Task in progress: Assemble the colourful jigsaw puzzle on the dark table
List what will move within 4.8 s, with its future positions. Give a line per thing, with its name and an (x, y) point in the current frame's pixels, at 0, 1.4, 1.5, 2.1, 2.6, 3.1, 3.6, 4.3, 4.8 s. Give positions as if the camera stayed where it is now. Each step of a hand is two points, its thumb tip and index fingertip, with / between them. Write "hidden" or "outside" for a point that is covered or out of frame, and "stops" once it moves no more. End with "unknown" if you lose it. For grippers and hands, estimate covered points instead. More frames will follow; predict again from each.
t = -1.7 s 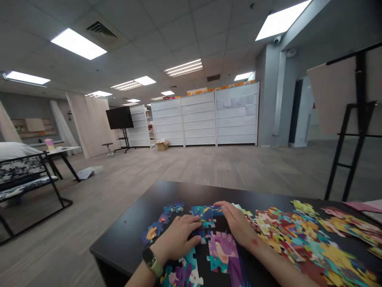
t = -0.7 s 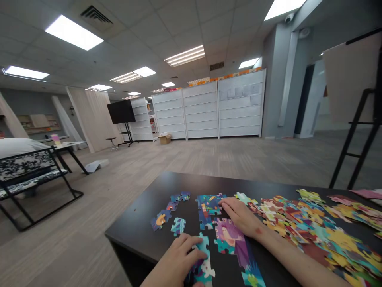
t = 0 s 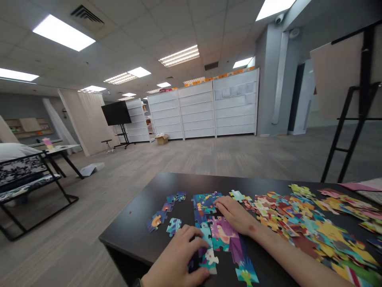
teal and purple puzzle section with white rabbit: (205, 249) (205, 253) (206, 252) (192, 249) hidden hidden hidden hidden hidden
left hand: (209, 277)/(212, 252) outside/(213, 234) (210, 286)/(212, 231) (199, 248)/(200, 229) (208, 241)/(210, 219) (203, 229)/(205, 215) (204, 222)/(206, 213) (196, 223)/(199, 216) (200, 225)/(201, 219)
right hand: (216, 202)/(213, 209) (216, 206)/(213, 211) (216, 207)/(212, 211) (224, 211)/(218, 210) (225, 238)/(224, 219) (233, 212)/(233, 207) (265, 201)/(260, 196) (321, 255)/(307, 228) outside/(361, 232)

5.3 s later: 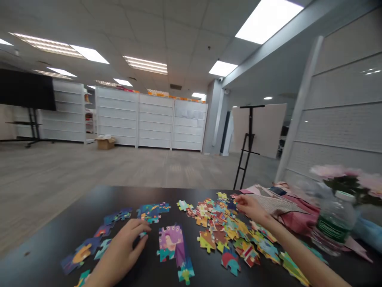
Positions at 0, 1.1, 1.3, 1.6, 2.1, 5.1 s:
blue puzzle piece with orange figure: (81, 254) (81, 254) (81, 254) (78, 255) hidden (51, 272)
light blue patterned puzzle piece: (103, 248) (103, 248) (103, 248) (103, 248) (103, 248) (116, 235)
left hand: (147, 235)/(151, 233) (63, 226)/(74, 220) (72, 238)/(82, 231) (69, 272)/(83, 244) (89, 283)/(97, 251) (124, 269)/(131, 242)

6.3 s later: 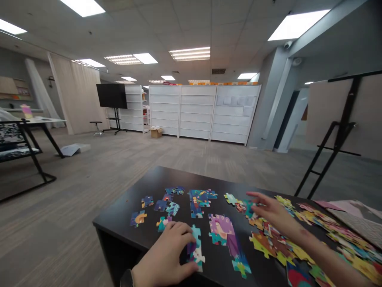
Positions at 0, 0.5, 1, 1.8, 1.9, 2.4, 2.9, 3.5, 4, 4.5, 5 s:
teal and purple puzzle section with white rabbit: (195, 246) (198, 250) (199, 247) (199, 247) (199, 247) (199, 247) (199, 247) (201, 246) (200, 247) (212, 244) (210, 245)
purple puzzle section with pink bird: (226, 237) (226, 237) (226, 237) (226, 237) (226, 237) (226, 237) (226, 237) (224, 233) (228, 232) (233, 224) (232, 219)
teal puzzle piece with rabbit head: (249, 209) (218, 231) (218, 234) (195, 227) (185, 232) (188, 234) (188, 235) (189, 236) (188, 236) (199, 235) (197, 234)
left hand: (197, 272)/(198, 247) (197, 246)/(203, 239) (187, 237)/(199, 230) (195, 223)/(194, 218) (187, 225)/(187, 221) (188, 240)/(192, 232) (188, 245)/(190, 237) (187, 250)/(193, 226) (197, 274)/(198, 242) (208, 249)/(204, 239) (190, 218)/(199, 216)
right hand: (250, 206)/(246, 198) (220, 223)/(213, 219) (221, 224)/(212, 219) (211, 221)/(204, 216) (213, 220)/(206, 218) (213, 224)/(207, 223) (210, 248)/(200, 239) (226, 222)/(216, 211) (228, 248)/(217, 218) (228, 226)/(223, 212) (214, 246)/(209, 234)

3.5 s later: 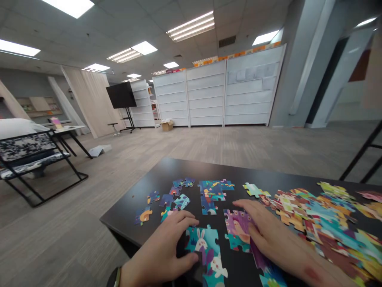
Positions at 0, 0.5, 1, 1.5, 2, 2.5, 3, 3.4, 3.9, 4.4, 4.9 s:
teal and purple puzzle section with white rabbit: (212, 257) (212, 256) (228, 256) (226, 254) (225, 251) (225, 251) (224, 248) (224, 252) (227, 253) (226, 254) (225, 252)
purple puzzle section with pink bird: (246, 238) (251, 237) (258, 226) (255, 221) stops
teal puzzle piece with rabbit head: (197, 240) (197, 239) (211, 240) (208, 237) (208, 237) (209, 238) (208, 231) (208, 232) (209, 235) stops
left hand: (195, 258)/(202, 227) outside/(210, 247) (223, 261)/(218, 245) (199, 216)/(210, 213) (197, 231)/(203, 223) (206, 250)/(203, 232) (205, 243)/(204, 227) (206, 240)/(211, 231) (203, 257)/(210, 228) (206, 255)/(212, 230) (214, 256)/(216, 243)
right hand: (247, 221)/(233, 206) (253, 257)/(235, 215) (251, 227)/(243, 207) (232, 253)/(225, 238) (231, 253)/(224, 240) (229, 254)/(225, 240) (228, 245)/(220, 232) (231, 269)/(214, 234) outside/(216, 239) outside/(214, 240) (267, 213)/(251, 199)

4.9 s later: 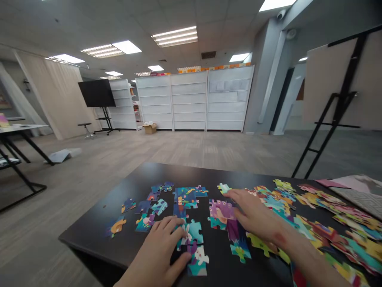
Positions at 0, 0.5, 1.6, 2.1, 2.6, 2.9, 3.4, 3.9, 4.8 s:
purple puzzle section with pink bird: (226, 222) (220, 222) (213, 226) (216, 221) (216, 221) (216, 221) (220, 225) (220, 227) (216, 230)
left hand: (187, 255)/(190, 242) (195, 261)/(196, 243) (191, 267)/(198, 243) (187, 252)/(197, 243) (186, 245)/(197, 242) (190, 252)/(198, 242) (187, 257)/(198, 249) (184, 255)/(197, 238) (185, 255)/(200, 238)
right hand: (233, 209)/(222, 197) (222, 225)/(215, 206) (209, 266)/(202, 239) (206, 275)/(199, 270) (215, 273)/(198, 260) (208, 266)/(194, 256) (222, 240)/(215, 202) (222, 247)/(211, 211) (217, 249)/(206, 220)

